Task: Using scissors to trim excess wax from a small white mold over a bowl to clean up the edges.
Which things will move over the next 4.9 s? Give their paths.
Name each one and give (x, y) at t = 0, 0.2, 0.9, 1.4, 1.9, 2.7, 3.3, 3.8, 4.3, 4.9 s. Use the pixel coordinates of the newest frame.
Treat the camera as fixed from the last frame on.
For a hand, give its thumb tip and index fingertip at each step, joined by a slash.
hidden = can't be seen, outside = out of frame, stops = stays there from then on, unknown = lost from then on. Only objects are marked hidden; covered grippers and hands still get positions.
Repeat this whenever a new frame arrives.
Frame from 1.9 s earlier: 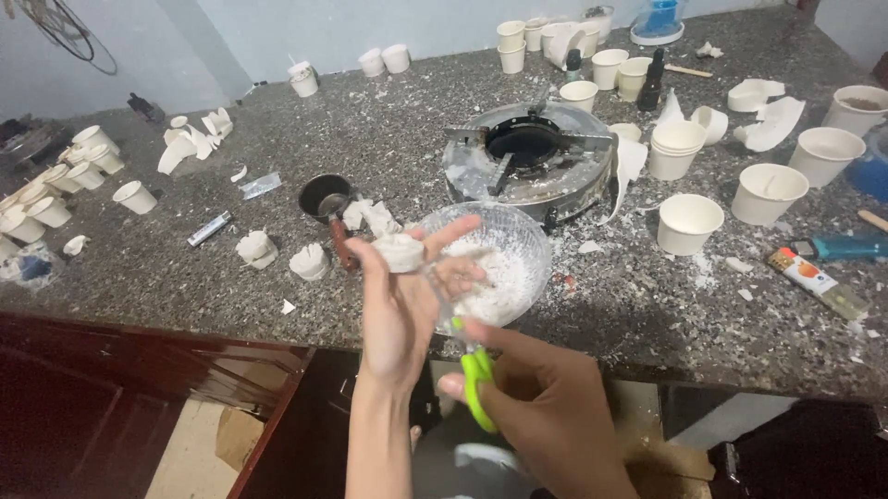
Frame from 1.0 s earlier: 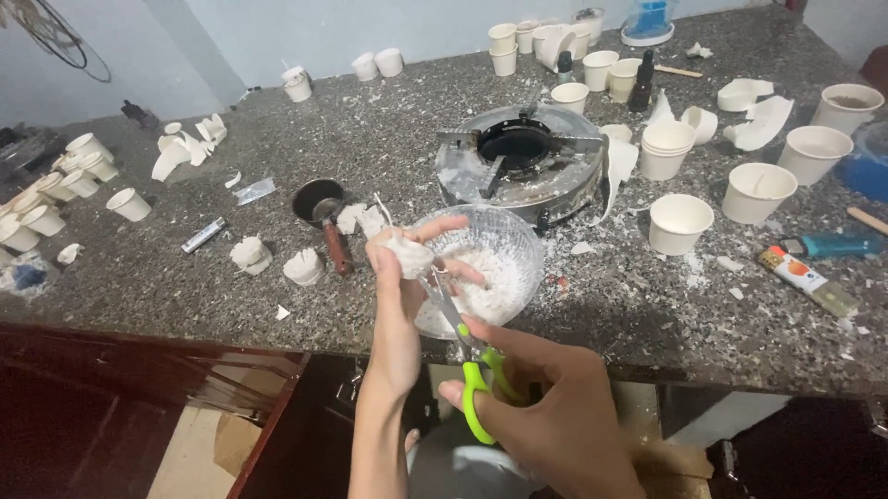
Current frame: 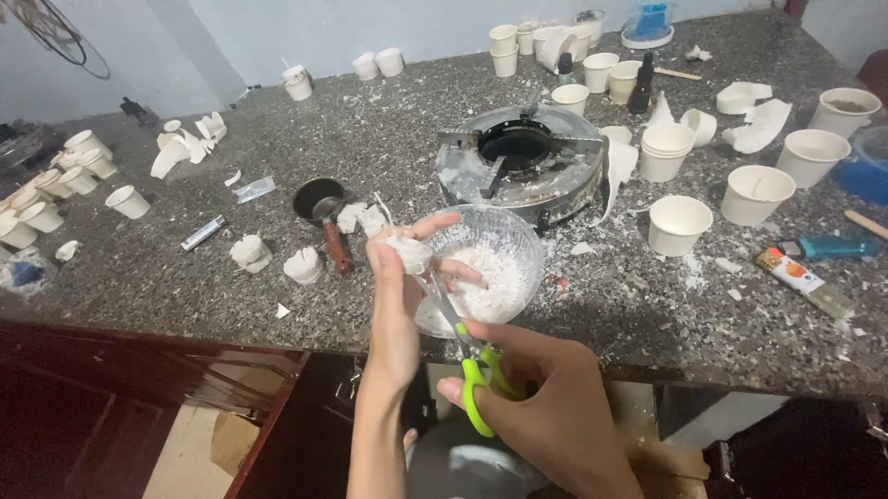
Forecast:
small white wax candle with wick: (408, 254) (405, 251) (396, 250) (389, 248) (395, 252) (401, 246) (411, 250) (396, 251) (396, 248) (409, 248)
green-handled scissors: (465, 341) (468, 337) (493, 316) (519, 310) (543, 302) (472, 325) (471, 327) (467, 329) (457, 330) (466, 326)
left hand: (383, 246)/(429, 236) (381, 246)/(417, 239) (369, 251)/(417, 222) (359, 251)/(406, 236) (360, 238)/(414, 226) (370, 238)/(436, 244) (387, 242)/(425, 225) (364, 243)/(426, 240) (363, 243)/(418, 225) (384, 242)/(429, 236)
right hand: (449, 386)/(458, 325) (455, 378)/(462, 316) (504, 362)/(500, 302) (511, 347)/(520, 301) (545, 346)/(538, 293) (486, 373)/(476, 316) (465, 372)/(471, 311) (473, 371)/(467, 320) (457, 372)/(460, 319) (473, 371)/(479, 305)

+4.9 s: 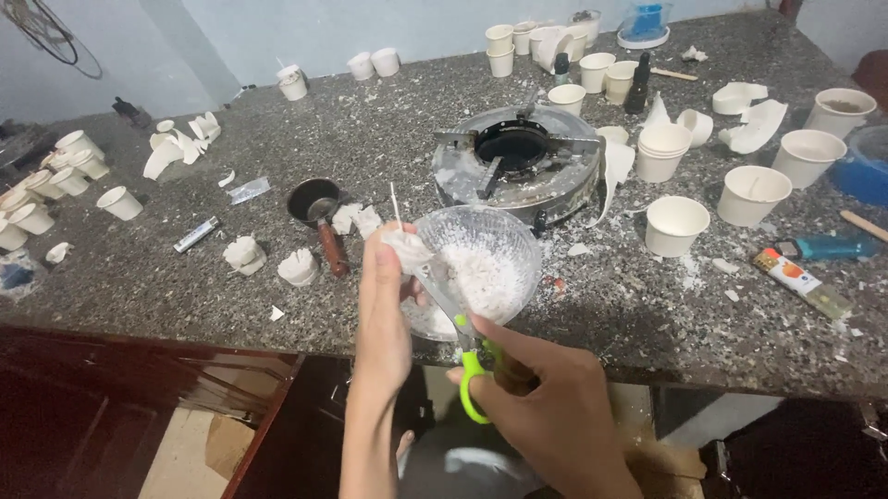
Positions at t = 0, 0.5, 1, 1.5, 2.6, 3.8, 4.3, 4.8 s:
small white wax candle with wick: (407, 251) (401, 251) (404, 250) (405, 252) (401, 252) (385, 256) (397, 253) (391, 257)
left hand: (382, 245)/(427, 239) (368, 245)/(420, 225) (377, 247)/(425, 231) (375, 248)/(425, 228) (361, 245)/(418, 222) (341, 245)/(405, 233) (356, 245)/(419, 229) (347, 246)/(416, 231)
right hand: (472, 375)/(478, 309) (464, 373)/(470, 315) (464, 373)/(468, 312) (465, 375)/(468, 318) (445, 379)/(455, 341) (453, 384)/(448, 329) (448, 383)/(456, 327) (472, 382)/(458, 325)

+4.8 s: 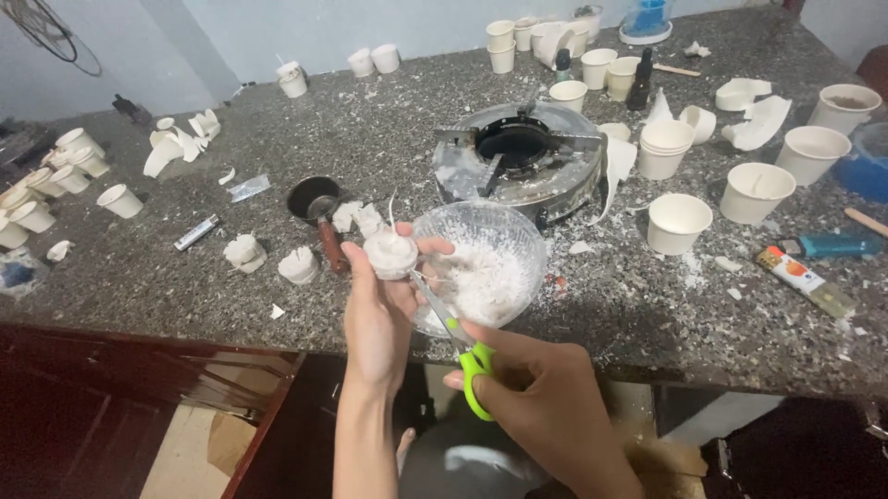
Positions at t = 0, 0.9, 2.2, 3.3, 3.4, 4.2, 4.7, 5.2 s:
small white wax candle with wick: (390, 255) (408, 253) (411, 246) (374, 241) (376, 242) (404, 254) (386, 255) (404, 250)
left hand: (346, 244)/(415, 228) (372, 244)/(433, 231) (393, 241)/(414, 214) (344, 243)/(379, 213) (344, 243)/(379, 213) (397, 250)/(409, 217) (357, 241)/(404, 230) (381, 239)/(418, 221)
right hand: (472, 381)/(458, 323) (456, 385)/(465, 321) (454, 372)/(461, 331) (456, 358)/(453, 322) (443, 366)/(448, 314) (439, 382)/(454, 321) (472, 378)/(449, 329) (443, 381)/(457, 327)

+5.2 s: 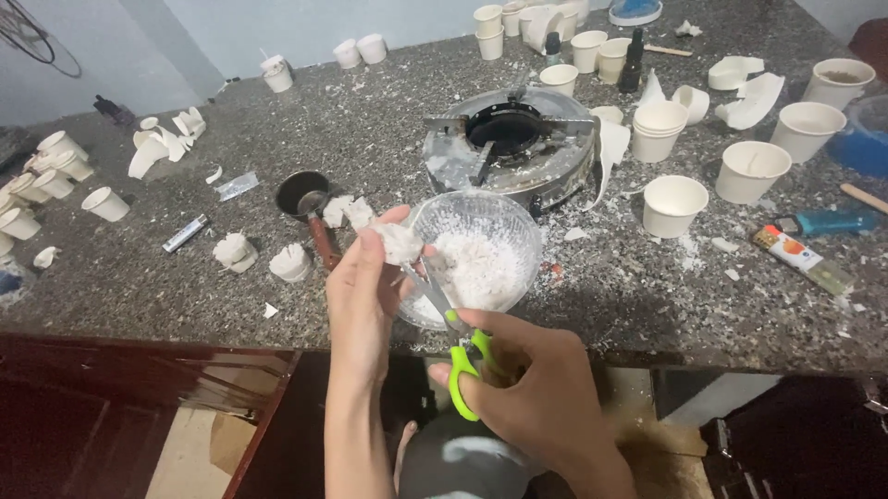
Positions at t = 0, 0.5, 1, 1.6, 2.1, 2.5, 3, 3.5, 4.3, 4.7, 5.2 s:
green-handled scissors: (457, 327) (460, 328) (467, 318) (460, 324) (462, 321) (454, 326) (462, 316) (476, 305) (495, 295) (457, 318) (458, 321)
left hand: (371, 232)/(410, 212) (390, 244)/(419, 224) (365, 235)/(398, 212) (398, 240)/(417, 215) (371, 237)/(393, 206) (384, 239)/(401, 210) (410, 262)/(395, 209) (405, 256)/(391, 215) (361, 236)/(379, 216) (361, 227)/(394, 202) (397, 237)/(405, 200)
right hand: (441, 374)/(453, 319) (466, 376)/(462, 314) (457, 363)/(462, 308) (451, 370)/(456, 313) (460, 367)/(450, 315) (439, 374)/(447, 320) (455, 363)/(453, 303) (462, 347)/(477, 299) (478, 334)/(492, 284) (438, 365)/(453, 307) (445, 371)/(455, 304)

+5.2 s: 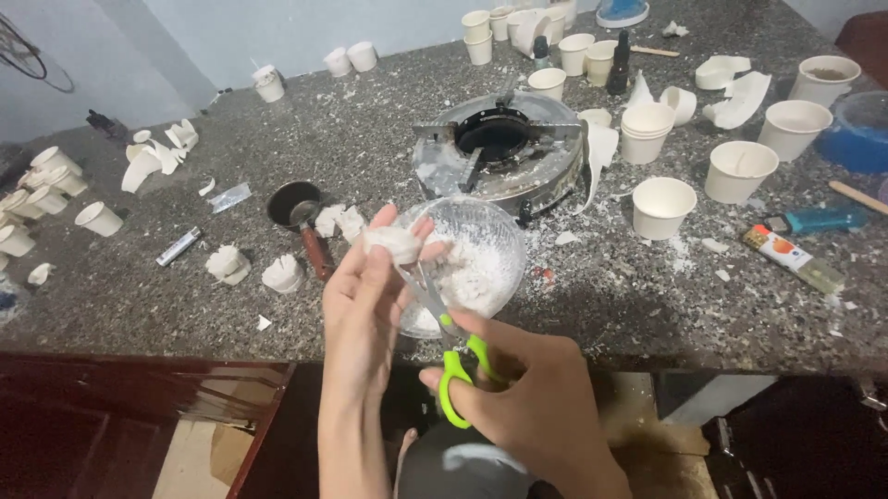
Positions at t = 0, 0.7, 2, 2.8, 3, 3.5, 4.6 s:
small white wax candle with wick: (393, 245) (390, 244) (388, 245) (421, 251) (394, 250) (389, 248) (383, 243)
left hand: (384, 248)/(393, 209) (370, 250)/(389, 204) (360, 241)/(394, 210) (401, 248)/(438, 223) (369, 247)/(408, 217) (364, 245)/(395, 211) (359, 244)/(385, 214)
right hand: (437, 381)/(446, 313) (431, 382)/(445, 322) (426, 383)/(437, 331) (473, 384)/(469, 307) (479, 378)/(452, 330) (435, 386)/(446, 327) (441, 376)/(445, 317)

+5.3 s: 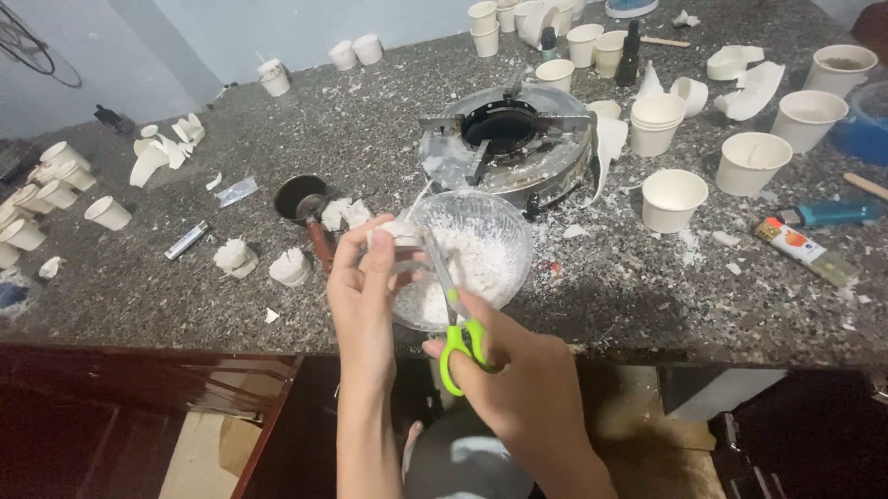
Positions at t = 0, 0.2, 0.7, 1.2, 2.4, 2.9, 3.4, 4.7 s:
small white wax candle with wick: (398, 236) (395, 238) (392, 244) hidden (397, 234) (385, 233) (392, 240) (375, 243)
green-handled scissors: (455, 306) (471, 298) (445, 317) (476, 288) (485, 297) (451, 323) (446, 325) (446, 329)
clear bowl of wax shavings: (461, 261) (461, 261) (461, 261) (437, 256) stops
left hand: (388, 239)/(395, 221) (385, 239)/(393, 228) (386, 239)/(386, 221) (408, 219)/(405, 199) (393, 252)/(388, 203) (361, 237)/(377, 205) (370, 239)/(401, 221) (347, 233)/(377, 249)
right hand: (451, 359)/(454, 298) (462, 349)/(475, 286) (450, 368)/(453, 306) (451, 327)/(469, 280) (463, 337)/(479, 289) (440, 371)/(447, 311) (435, 374)/(441, 307) (433, 375)/(439, 317)

